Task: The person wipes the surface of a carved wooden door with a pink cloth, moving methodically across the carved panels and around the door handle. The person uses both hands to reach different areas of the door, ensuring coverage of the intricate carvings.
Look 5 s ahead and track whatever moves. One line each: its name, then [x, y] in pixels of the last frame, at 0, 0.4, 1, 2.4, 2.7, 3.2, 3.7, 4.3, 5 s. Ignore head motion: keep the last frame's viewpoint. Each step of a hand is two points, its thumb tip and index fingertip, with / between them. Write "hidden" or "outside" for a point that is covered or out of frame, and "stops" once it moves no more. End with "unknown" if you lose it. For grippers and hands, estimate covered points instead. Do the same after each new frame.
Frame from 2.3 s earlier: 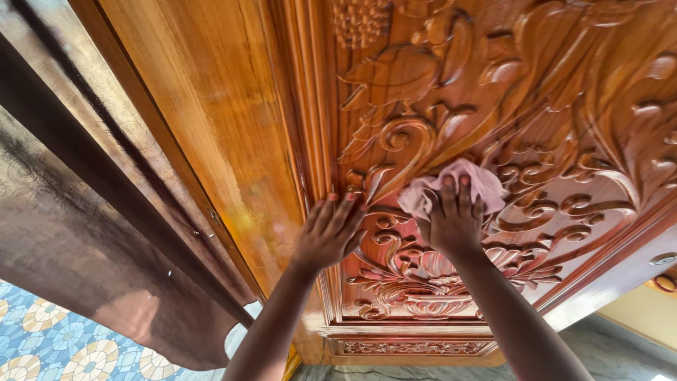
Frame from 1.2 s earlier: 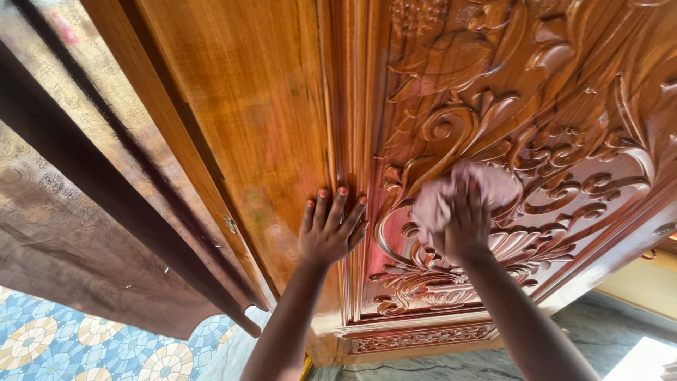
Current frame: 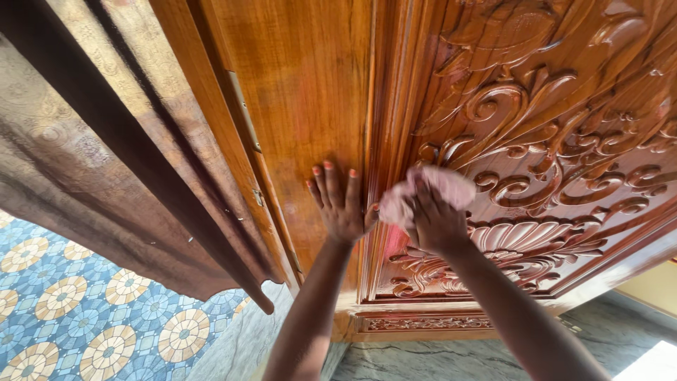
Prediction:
pink cloth: [426, 195] [411, 132] [403, 154] [306, 111] [341, 180] [318, 133] [326, 126] [314, 109] [320, 231]
left hand: [375, 206]/[351, 169] [367, 215]/[338, 175] [373, 187]/[357, 174] [347, 129]/[320, 83] [360, 179]/[346, 170] [331, 89]/[328, 71] [365, 126]/[342, 98] [366, 120]/[360, 77] [350, 248]/[345, 223]
right hand: [403, 220]/[402, 194] [371, 169]/[384, 127] [370, 200]/[382, 154] [409, 178]/[429, 149] [409, 176]/[427, 148] [408, 177]/[426, 148] [408, 179]/[425, 151] stops

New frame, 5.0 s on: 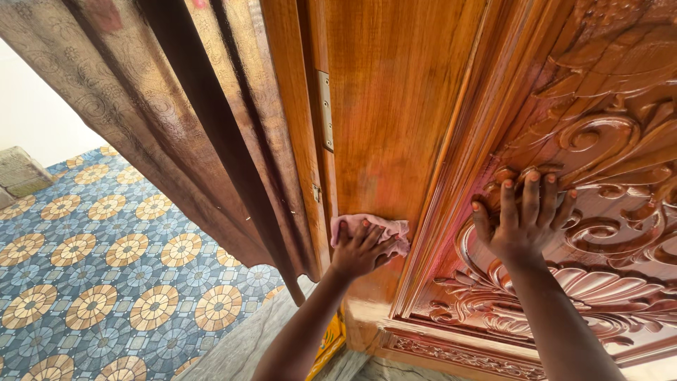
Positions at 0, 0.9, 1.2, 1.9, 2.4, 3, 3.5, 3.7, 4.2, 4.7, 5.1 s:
pink cloth: [370, 234] [439, 141] [422, 220] [379, 120] [362, 191] [378, 193] [476, 117] [463, 170] [428, 237] [528, 174] [572, 210]
left hand: [397, 257]/[398, 232] [458, 172]/[465, 132] [434, 240]/[438, 219] [404, 153]/[401, 116] [393, 206]/[384, 183] [401, 207]/[402, 183] [491, 149]/[501, 103] [482, 190]/[486, 160] [448, 253]/[449, 232] [563, 208]/[578, 171] [603, 237]/[622, 212]
right hand: [479, 205]/[507, 180] [477, 208]/[508, 181] [479, 206]/[509, 181] [478, 207]/[505, 181] [483, 206]/[511, 181] [480, 206]/[509, 182] [489, 212]/[524, 187] [494, 214]/[524, 188] [503, 208]/[523, 181] [594, 254]/[613, 231] outside

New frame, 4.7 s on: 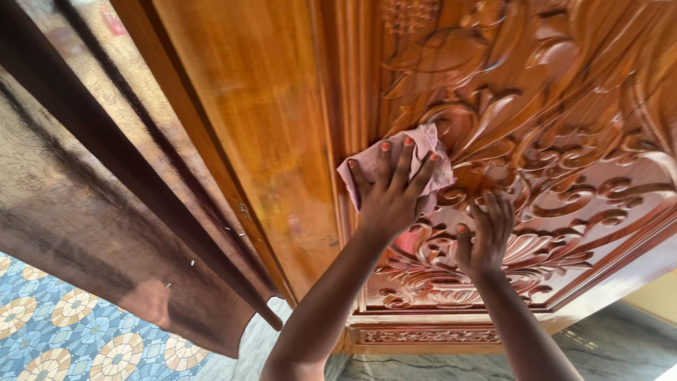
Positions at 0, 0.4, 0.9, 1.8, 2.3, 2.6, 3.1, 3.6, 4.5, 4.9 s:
pink cloth: [399, 166] [445, 188] [526, 146] [538, 180] [557, 177] [561, 179] [562, 180] [568, 175] [600, 173] [641, 144]
left hand: [432, 190]/[432, 157] [473, 206]/[480, 183] [548, 176]/[558, 141] [563, 200]/[574, 176] [580, 197]/[592, 171] [581, 199]/[597, 172] [582, 200]/[593, 174] [585, 194]/[601, 169] [614, 198]/[636, 174] [656, 173]/outside
right hand: [460, 223]/[470, 201] [532, 201]/[553, 173] [530, 203]/[543, 175] [600, 196]/[611, 169] [608, 198]/[622, 171] [610, 198]/[627, 173] [608, 199]/[626, 175] [610, 198]/[626, 174] [614, 201]/[622, 178] [615, 198]/[627, 176]

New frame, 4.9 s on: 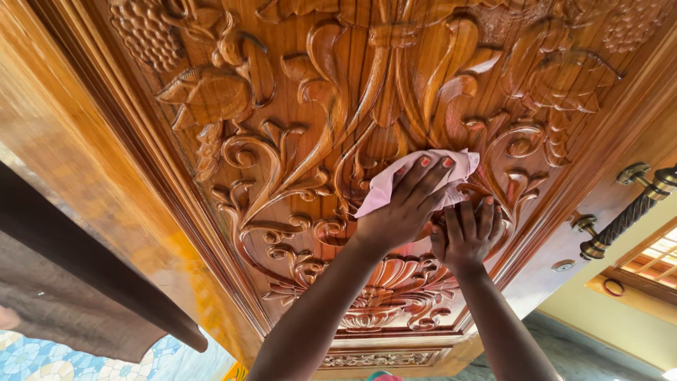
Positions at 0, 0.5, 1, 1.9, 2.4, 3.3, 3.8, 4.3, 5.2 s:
pink cloth: [419, 180] [417, 182] [417, 183] [475, 184] [553, 155] [667, 214] [632, 209] [612, 226] [620, 189]
left hand: [435, 205]/[449, 175] [433, 206]/[446, 176] [433, 207]/[446, 177] [491, 219]/[506, 178] [578, 183]/[588, 146] outside/[654, 202] [631, 195]/[625, 194] [615, 232]/[597, 220] [640, 202]/[649, 183]
right hand: [437, 227]/[448, 206] [435, 228]/[444, 206] [434, 228]/[444, 207] [438, 225]/[468, 203] [579, 243]/[586, 232] [627, 195]/[639, 174] [636, 198]/[659, 175] outside/[650, 172] outside/[676, 194]

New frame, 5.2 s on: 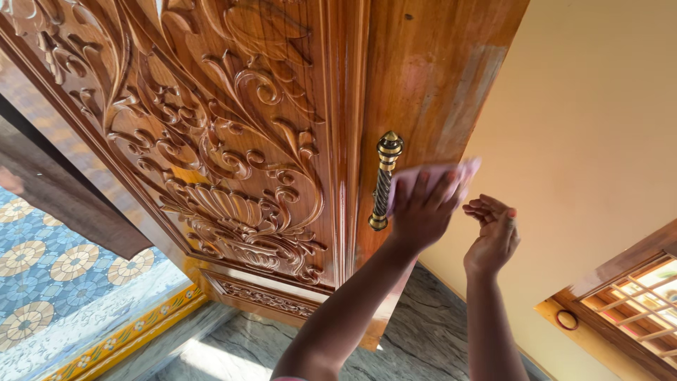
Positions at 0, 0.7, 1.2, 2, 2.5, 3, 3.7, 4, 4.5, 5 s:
pink cloth: [434, 183] [451, 151] [389, 67] [319, 166] [302, 156] [270, 142] [262, 145] [247, 130] [246, 127] [231, 119]
left hand: [453, 202]/[461, 183] [464, 178]/[472, 147] [385, 99]/[399, 74] [340, 192]/[345, 172] [310, 178]/[320, 165] [281, 164]/[287, 142] [260, 168]/[270, 145] [248, 156]/[258, 133] [247, 151]/[259, 132] [235, 141]/[242, 119]
right hand: [513, 213]/[482, 201] [496, 219]/[494, 193] [441, 206]/[449, 175] [349, 172]/[388, 159] [364, 170]/[394, 161] [368, 173]/[402, 173] [386, 195]/[405, 186] [383, 191]/[401, 182] [380, 188]/[395, 183] [293, 146]/[310, 123]

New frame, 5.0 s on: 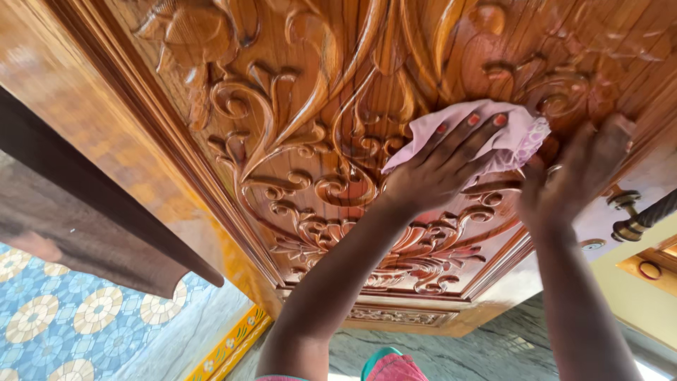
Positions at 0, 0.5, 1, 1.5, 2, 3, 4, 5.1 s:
pink cloth: [471, 138] [457, 170] [429, 128] [417, 133] [424, 179] [395, 173] [423, 159] [357, 119]
left hand: [480, 166]/[504, 136] [463, 194]/[482, 167] [436, 155]/[452, 130] [428, 145]/[452, 130] [432, 198]/[457, 176] [403, 190]/[417, 168] [437, 179]/[457, 151] [391, 131]/[388, 98]
right hand: [543, 160]/[594, 129] [533, 157]/[580, 122] [533, 160]/[577, 124] [534, 159]/[578, 124] [543, 159]/[589, 125] [537, 159]/[582, 124] [538, 163]/[583, 129] [527, 169]/[558, 138]

